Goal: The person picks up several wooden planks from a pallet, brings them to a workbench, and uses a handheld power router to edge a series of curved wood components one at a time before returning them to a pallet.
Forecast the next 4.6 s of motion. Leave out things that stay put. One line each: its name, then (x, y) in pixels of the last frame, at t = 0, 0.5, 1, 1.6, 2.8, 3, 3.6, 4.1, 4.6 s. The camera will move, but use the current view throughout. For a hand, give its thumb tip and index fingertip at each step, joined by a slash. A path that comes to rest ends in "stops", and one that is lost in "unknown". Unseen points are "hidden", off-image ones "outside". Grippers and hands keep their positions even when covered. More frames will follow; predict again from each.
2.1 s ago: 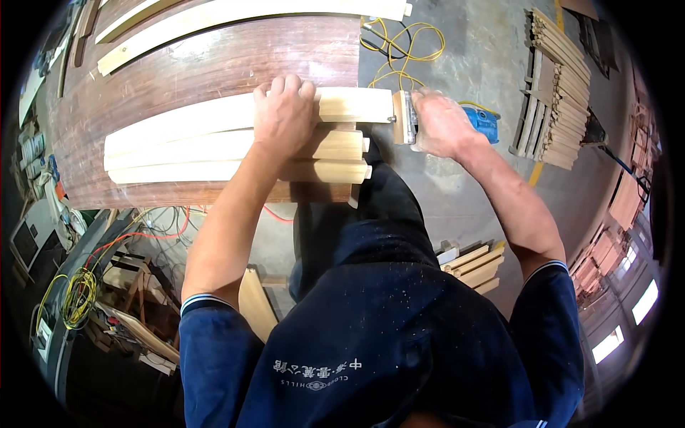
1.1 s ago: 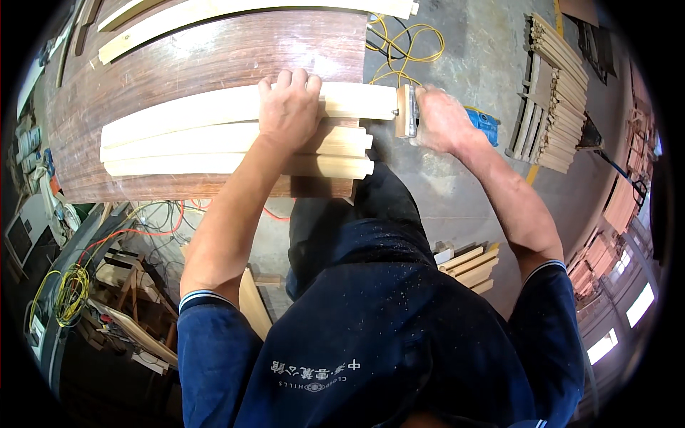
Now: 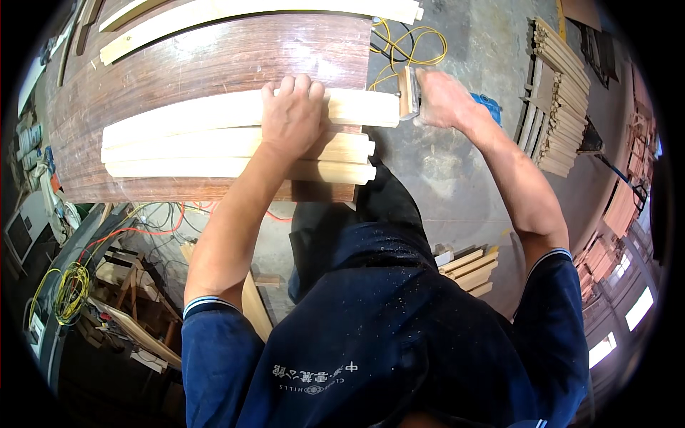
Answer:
blue handheld power router: (447, 102) (457, 103) (468, 106) (460, 96) (445, 101) (446, 100) (446, 86) (442, 75) (458, 87)
curved wooden plank: (250, 6) (250, 6) (261, 22) (248, 70) (247, 70) (247, 69) (246, 65) (250, 60) (265, 52)
left hand: (325, 120)/(313, 95) (343, 125)/(318, 82) (335, 39)/(328, 5) (321, 74)/(309, 50) (327, 86)/(316, 60) (329, 88)/(317, 61) (328, 88)/(318, 63) (331, 88)/(316, 63) (336, 40)/outside
right hand: (419, 109)/(422, 87) (430, 121)/(433, 88) (444, 125)/(444, 91) (437, 114)/(438, 81) (418, 110)/(422, 83) (420, 111)/(420, 80) (413, 98)/(419, 73) (416, 87)/(418, 61) (435, 103)/(431, 73)

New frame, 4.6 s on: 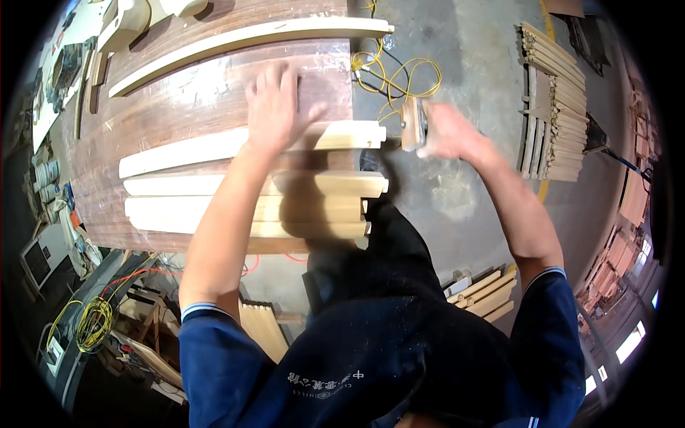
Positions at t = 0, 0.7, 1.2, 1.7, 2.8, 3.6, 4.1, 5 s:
blue handheld power router: (441, 131) (450, 137) (446, 128) (443, 129) (443, 116) (440, 103) (439, 94) (419, 61)
curved wooden plank: (246, 37) (254, 94) (255, 114) (253, 114) (255, 116) (254, 117) (250, 118) (249, 123)
left hand: (322, 104)/(298, 67) (307, 103)/(304, 76) (311, 123)/(307, 95) (306, 121)/(306, 96) (314, 126)/(310, 99) (313, 126)/(310, 98) (335, 135)/(304, 98) (307, 140)/(276, 110)
right hand: (420, 151)/(415, 120) (429, 157)/(431, 127) (422, 138)/(422, 109) (419, 138)/(419, 112) (409, 130)/(419, 105) (417, 119)/(420, 95) (419, 110)/(419, 84) (394, 78)/(394, 54)

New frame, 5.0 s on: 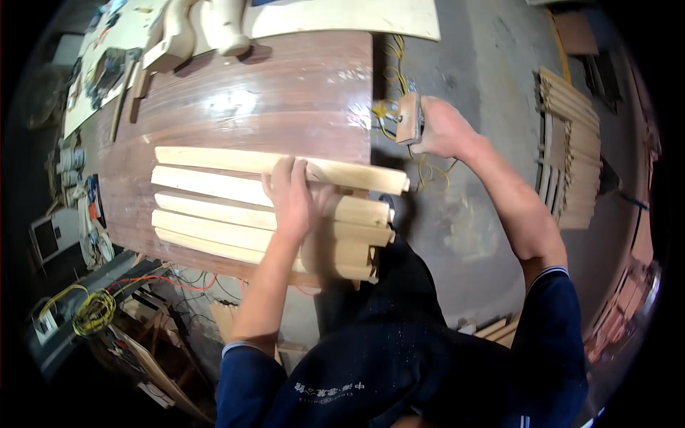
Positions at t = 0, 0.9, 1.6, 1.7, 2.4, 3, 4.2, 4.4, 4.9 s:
blue handheld power router: (430, 126) (292, 62) (288, 68) (288, 68) (288, 68) (288, 68) (320, 73) (432, 111) (465, 183)
curved wooden plank: (252, 255) (245, 252) (227, 259) (228, 267) (228, 238) (240, 189) (257, 163) (257, 163) (278, 171)
curved wooden plank: (257, 236) (257, 236) (245, 234) (247, 241) (264, 224) (267, 199) (283, 186) stops
curved wooden plank: (265, 219) (265, 219) (254, 218) (257, 227) (279, 227) (270, 218) (276, 210) stops
curved wooden plank: (263, 193) (263, 193) (261, 200) (266, 211) (297, 231) (275, 240) (273, 231) stops
curved wooden plank: (278, 165) (273, 152) (269, 184) (273, 197) (311, 243) (273, 259) (269, 250) stops
left hand: (328, 188)/(303, 159) (302, 250)/(262, 256) (281, 250)/(253, 260) (268, 253)/(244, 267) (247, 243)/(221, 237) (269, 204)/(242, 171) (279, 199)/(250, 169) (298, 189)/(270, 155) (354, 186)/(342, 158)
right hand: (408, 140)/(410, 116) (281, 84)/(275, 54) (290, 219)/(300, 185) (293, 241)/(307, 207) (284, 288)/(290, 292) (265, 254)/(254, 269) (310, 82)/(304, 45) (407, 112)/(418, 73) (450, 188)/(458, 157)

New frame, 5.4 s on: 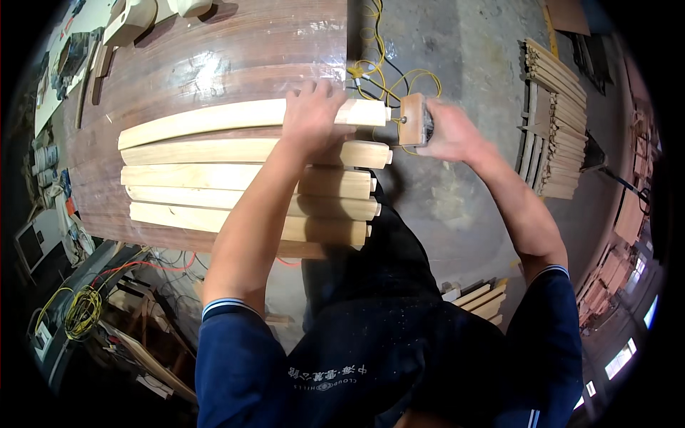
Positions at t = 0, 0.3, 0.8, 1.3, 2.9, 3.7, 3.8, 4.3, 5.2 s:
blue handheld power router: (439, 128) (432, 129) (433, 126) (433, 125) (425, 100) (435, 157) (436, 156) (434, 158) (437, 139)
curved wooden plank: (253, 112) (249, 114) (245, 115) (245, 114) (255, 111) (245, 101) stops
curved wooden plank: (255, 151) (255, 151) (255, 151) (255, 151) (255, 151) (253, 141) stops
left hand: (352, 126)/(343, 96) (351, 124)/(344, 96) (352, 125)/(346, 95) (351, 127)/(348, 96) (350, 127)/(345, 97) (367, 157)/(346, 130) (364, 156)/(351, 124) (364, 159)/(353, 122) (362, 160)/(357, 127)
right hand: (417, 142)/(419, 110) (412, 141)/(416, 115) (414, 137)/(415, 113) (413, 136)/(414, 111) (413, 117)/(408, 92) (418, 171)/(420, 147) (417, 169)/(418, 144) (414, 170)/(412, 134) (415, 149)/(416, 125)

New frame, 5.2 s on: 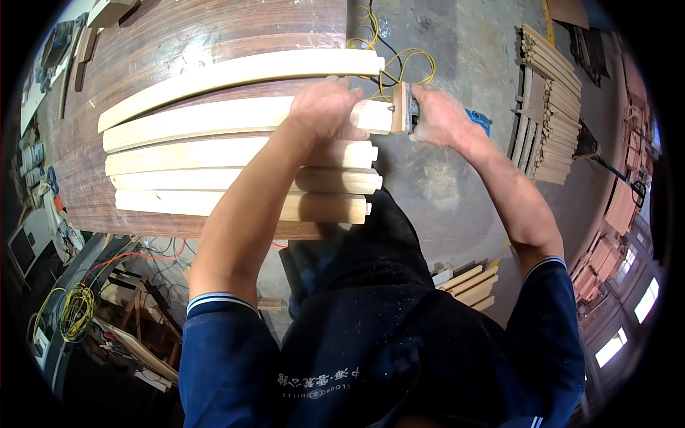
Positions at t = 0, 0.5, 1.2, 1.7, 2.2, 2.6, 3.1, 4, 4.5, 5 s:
blue handheld power router: (439, 114) (439, 111) (432, 160) (430, 152) (429, 151) (429, 144) (430, 130) (430, 139) (424, 178) (423, 175)
curved wooden plank: (244, 114) (250, 115) (243, 100) stops
curved wooden plank: (240, 152) (240, 152) (240, 144) (244, 143) (244, 143) (244, 144) (243, 143) (243, 131) (242, 123) (242, 123)
curved wooden plank: (236, 179) (236, 179) (236, 179) (236, 179) (236, 179) (236, 179) (236, 179) (236, 179) (248, 176) (245, 168)
left hand: (361, 134)/(355, 100) (357, 130)/(354, 101) (335, 152)/(330, 124) (353, 151)/(345, 124) (352, 150)/(345, 122) (352, 154)/(347, 123) (351, 156)/(347, 123) (339, 136)/(338, 106) (341, 186)/(334, 148) (331, 167)/(336, 138)
right hand: (416, 124)/(417, 100) (418, 122)/(420, 94) (411, 175)/(413, 140) (409, 164)/(405, 129) (410, 164)/(403, 127) (410, 157)/(407, 129) (409, 146)/(406, 120) (418, 153)/(413, 124) (404, 199)/(407, 169) (404, 188)/(405, 160)

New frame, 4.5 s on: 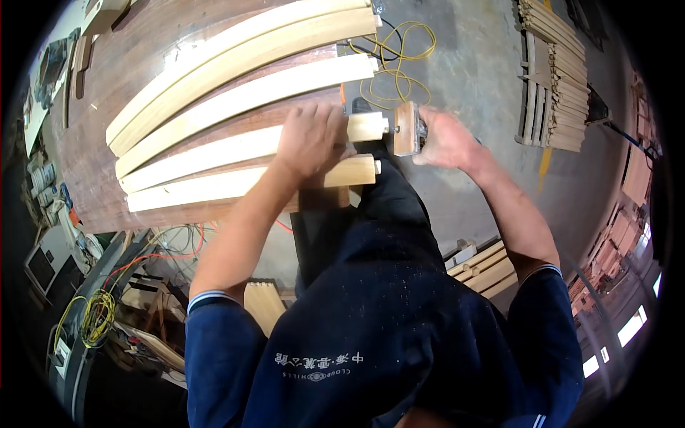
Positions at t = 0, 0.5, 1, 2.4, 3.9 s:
blue handheld power router: (435, 135) (433, 131) (436, 127) (437, 118) (441, 121)
left hand: (349, 151)/(337, 112) (337, 132)/(339, 102) (336, 131)/(337, 106) (344, 142)/(337, 104) (344, 137)/(338, 102)
right hand: (416, 157)/(416, 128) (415, 147)/(413, 118) (419, 141)/(409, 108) (419, 128)/(409, 103) (423, 137)/(420, 97)

